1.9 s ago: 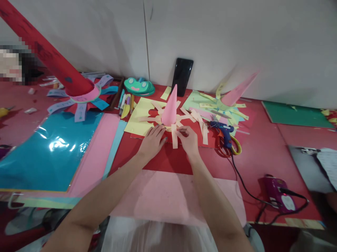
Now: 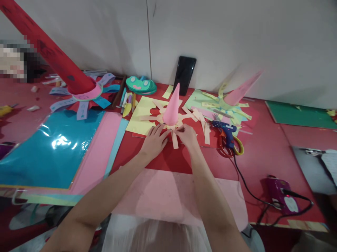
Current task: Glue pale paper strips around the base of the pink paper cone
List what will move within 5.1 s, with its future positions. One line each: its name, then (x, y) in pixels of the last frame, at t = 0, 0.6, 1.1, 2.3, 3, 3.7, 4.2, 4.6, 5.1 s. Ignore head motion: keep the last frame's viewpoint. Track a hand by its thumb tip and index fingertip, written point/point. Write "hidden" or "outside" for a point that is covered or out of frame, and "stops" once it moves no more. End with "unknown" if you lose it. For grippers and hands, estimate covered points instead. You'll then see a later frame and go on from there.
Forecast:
right hand: (175, 131)/(177, 132) (178, 126)/(179, 128) (175, 126)/(173, 128) (173, 126)/(170, 128) (174, 126)/(172, 129) stops

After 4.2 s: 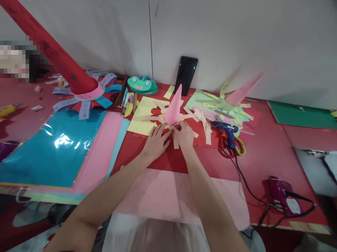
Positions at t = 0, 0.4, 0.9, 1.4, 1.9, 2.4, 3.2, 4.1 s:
left hand: (168, 139)/(170, 132) (168, 139)/(171, 132) (168, 139)/(171, 131) (169, 139)/(171, 132) (169, 139)/(171, 132) (169, 139)/(171, 132) (168, 139)/(170, 129) (173, 149)/(174, 139)
right hand: (174, 125)/(174, 128) (173, 127)/(175, 130) (173, 127)/(175, 129) (175, 126)/(179, 126) (176, 127)/(180, 128) (175, 128)/(179, 130) (185, 126)/(180, 129) (175, 129)/(171, 130)

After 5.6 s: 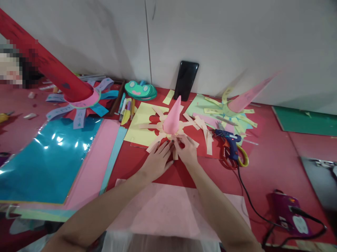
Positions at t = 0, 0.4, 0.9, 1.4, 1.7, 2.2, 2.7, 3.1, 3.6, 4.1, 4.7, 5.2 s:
blue hot glue gun: (231, 139) (231, 139) (231, 139) (231, 139) (230, 138) (237, 137) (211, 136) (209, 138) (205, 137) (200, 137) (195, 135) (198, 136)
left hand: (172, 159)/(173, 148) (171, 159)/(173, 148) (173, 158)/(174, 150) (165, 148)/(166, 148) (166, 147)/(166, 148) (168, 148)/(169, 147) (167, 149)/(167, 149) (167, 150)/(168, 150) (170, 155)/(173, 151) (175, 158)/(177, 145) stops
right hand: (176, 139)/(174, 138) (176, 139)/(174, 138) (179, 141)/(175, 137) (239, 146)/(237, 145) (230, 144)/(232, 146) (237, 143)/(235, 143) (215, 145)/(214, 141) (202, 148)/(213, 142) (201, 147)/(209, 142) (197, 147)/(205, 141) (192, 145)/(199, 139) (194, 145)/(201, 140)

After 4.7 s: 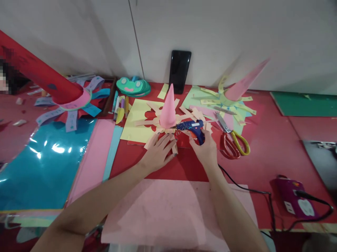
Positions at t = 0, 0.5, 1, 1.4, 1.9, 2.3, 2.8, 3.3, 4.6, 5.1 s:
right hand: (190, 138)/(198, 131) (193, 138)/(200, 132) (195, 138)/(200, 133) (193, 137)/(200, 132) (193, 137)/(200, 131) (194, 137)/(198, 130) (195, 138)/(197, 130) (197, 137)/(200, 130) (195, 137)/(198, 131) (198, 136)/(204, 131)

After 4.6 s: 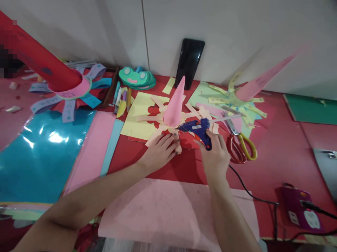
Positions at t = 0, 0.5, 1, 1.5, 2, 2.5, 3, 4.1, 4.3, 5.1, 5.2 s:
blue hot glue gun: (198, 128) (205, 127) (228, 125) (222, 130) stops
left hand: (175, 151)/(177, 143) (175, 151)/(178, 142) (175, 151)/(178, 142) (175, 151)/(178, 142) (175, 151)/(178, 139) (175, 150)/(176, 136) (175, 151)/(179, 142) (173, 148)/(176, 145) (173, 148)/(176, 145) (175, 151)/(176, 153) (176, 151)/(177, 153)
right hand: (200, 138)/(205, 131) (205, 136)/(211, 131) (234, 132)/(235, 130) (213, 133)/(206, 135) (184, 136)/(184, 140) (182, 138)/(183, 141) (184, 138)/(184, 141) (182, 140)/(179, 140) stops

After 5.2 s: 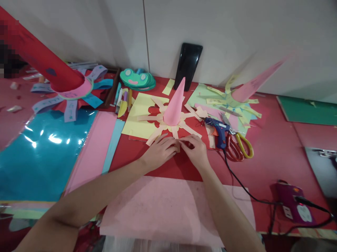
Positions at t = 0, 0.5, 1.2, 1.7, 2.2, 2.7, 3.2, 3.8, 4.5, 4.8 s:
right hand: (181, 141)/(178, 141) (181, 139)/(175, 134) (180, 138)/(174, 131) (179, 138)/(173, 129) (179, 138)/(172, 130) (183, 137)/(174, 129) (185, 137)/(175, 129) (183, 137)/(173, 130) stops

